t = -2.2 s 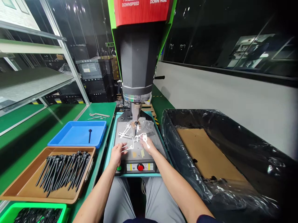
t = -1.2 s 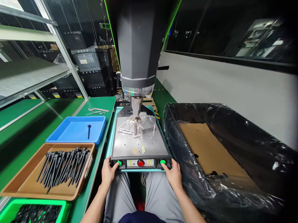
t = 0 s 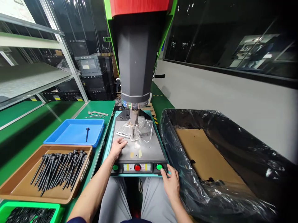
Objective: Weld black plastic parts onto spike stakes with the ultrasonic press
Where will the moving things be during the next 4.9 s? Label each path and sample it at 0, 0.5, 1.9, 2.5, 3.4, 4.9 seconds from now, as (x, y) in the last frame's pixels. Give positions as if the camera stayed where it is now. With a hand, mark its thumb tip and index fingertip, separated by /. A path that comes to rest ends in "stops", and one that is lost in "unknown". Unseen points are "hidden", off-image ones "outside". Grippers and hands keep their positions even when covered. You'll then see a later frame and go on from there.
black spike stake with cap: hidden hidden (133, 168) (129, 163) (66, 161) hidden
left hand: (127, 141)/(124, 138) (128, 139)/(129, 139) (124, 138)/(124, 139) (129, 173)/(129, 172) (66, 169)/(68, 166) outside
right hand: (162, 169)/(165, 164) (123, 153)/(121, 150) (129, 161)/(132, 159) (127, 171)/(129, 160) (120, 177)/(122, 173) unknown

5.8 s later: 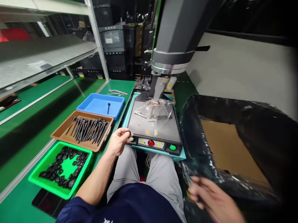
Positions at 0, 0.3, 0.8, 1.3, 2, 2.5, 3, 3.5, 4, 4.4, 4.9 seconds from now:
black spike stake: hidden (147, 151) (148, 150) (149, 152) (159, 158) (158, 147) (156, 124) (154, 106) stops
round black plastic cap: (131, 134) (142, 134) (144, 136) (144, 139) (157, 142) (154, 132) (156, 115) (157, 101) stops
left hand: (130, 133)/(128, 130) (141, 135)/(139, 132) (142, 136)/(141, 135) (141, 139)/(139, 139) (155, 143)/(154, 142) (144, 116)/(141, 117) (145, 115)/(144, 116) (150, 111)/(148, 113) (150, 111)/(148, 113) (152, 114)/(149, 116) (150, 117)/(147, 120)

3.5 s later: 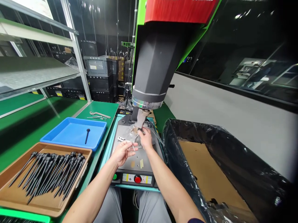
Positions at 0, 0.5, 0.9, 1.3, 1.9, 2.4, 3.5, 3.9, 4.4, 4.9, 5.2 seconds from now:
clear plastic film: (136, 134) (137, 134) (140, 138) (139, 141) (139, 136) (139, 136) (139, 139) (140, 140) (144, 138) (146, 136) (138, 139)
black spike stake: (137, 134) (137, 135) (138, 136) (138, 135) (138, 135) (138, 135) hidden hidden hidden (140, 136) (133, 176)
round black plastic cap: (140, 129) (139, 130) (140, 130) (139, 129) (139, 129) (139, 129) hidden hidden hidden (140, 130) (133, 163)
left hand: (133, 143)/(132, 144) (133, 142)/(132, 144) (135, 145)/(132, 148) (134, 149)/(130, 152) (124, 154)/(122, 154) (112, 173)/(108, 165) (132, 148)/(129, 146) (135, 146)/(132, 149) (135, 143)/(134, 144) (132, 137)/(130, 139) (130, 143)/(127, 146)
right hand: (139, 131)/(140, 128) (139, 129)/(137, 128) (144, 130)/(142, 127) (143, 133)/(141, 130) (154, 166)/(152, 163) (161, 180)/(167, 170) (163, 179)/(167, 170) (138, 164)/(136, 159) (141, 135)/(143, 129) (139, 131)/(140, 130) (131, 163)/(134, 161)

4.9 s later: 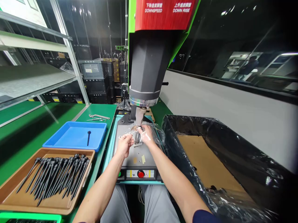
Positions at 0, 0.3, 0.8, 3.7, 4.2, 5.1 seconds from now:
clear plastic film: (145, 133) (138, 136) stops
black spike stake: (140, 134) (137, 171) (137, 168) hidden hidden hidden
round black plastic cap: (140, 128) (135, 159) (139, 166) hidden hidden hidden
round black plastic cap: hidden hidden hidden hidden (103, 208) (148, 200)
left hand: (133, 135)/(131, 137) (131, 141)/(129, 144) (136, 172)/(136, 167) outside (103, 212)/(101, 207) (144, 213)/(143, 201)
right hand: (139, 129)/(140, 128) (134, 159)/(136, 157) (135, 172)/(138, 164) unknown

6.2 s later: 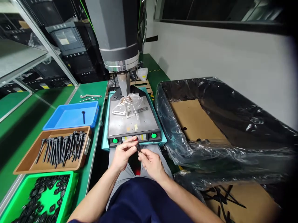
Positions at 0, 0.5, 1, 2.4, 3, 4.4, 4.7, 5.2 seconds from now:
black spike stake: (140, 152) (143, 161) (139, 141) (129, 105) (129, 105) (128, 105) (128, 105) hidden
round black plastic cap: (138, 147) (138, 145) (134, 129) (130, 100) (130, 101) (128, 100) (128, 100) hidden
left hand: (136, 148)/(136, 145) (138, 148)/(139, 144) (123, 115)/(120, 115) (125, 111)/(123, 108) (124, 112)/(122, 108) (120, 115)/(115, 112) (117, 118)/(112, 117) (115, 139)/(108, 133)
right hand: (140, 153)/(138, 156) (139, 144)/(134, 145) (133, 127)/(133, 128) (126, 100)/(128, 97) (125, 100)/(127, 98) (133, 115)/(135, 108) (141, 117)/(142, 113) (152, 135)/(159, 127)

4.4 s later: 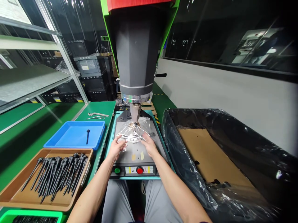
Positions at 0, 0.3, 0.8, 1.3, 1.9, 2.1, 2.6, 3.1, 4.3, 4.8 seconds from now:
black spike stake: (136, 129) (136, 129) hidden hidden hidden hidden hidden hidden (147, 158) (150, 173)
round black plastic cap: (136, 124) (136, 124) hidden hidden hidden hidden hidden hidden (144, 149) (146, 161)
left hand: (127, 140)/(122, 135) (123, 143)/(118, 140) (117, 168)/(110, 159) (116, 170)/(110, 159) (115, 164)/(109, 157) (119, 152)/(116, 146) (129, 138)/(126, 136) (126, 138)/(125, 139) (130, 139)/(129, 141) (129, 147)/(126, 145)
right hand: (141, 141)/(142, 133) (148, 145)/(149, 140) (161, 169)/(169, 159) (163, 170)/(168, 159) (163, 169)/(168, 159) (163, 169)/(168, 159) (164, 168)/(167, 159) (143, 154)/(140, 150) (141, 144)/(142, 147) (144, 164)/(143, 157)

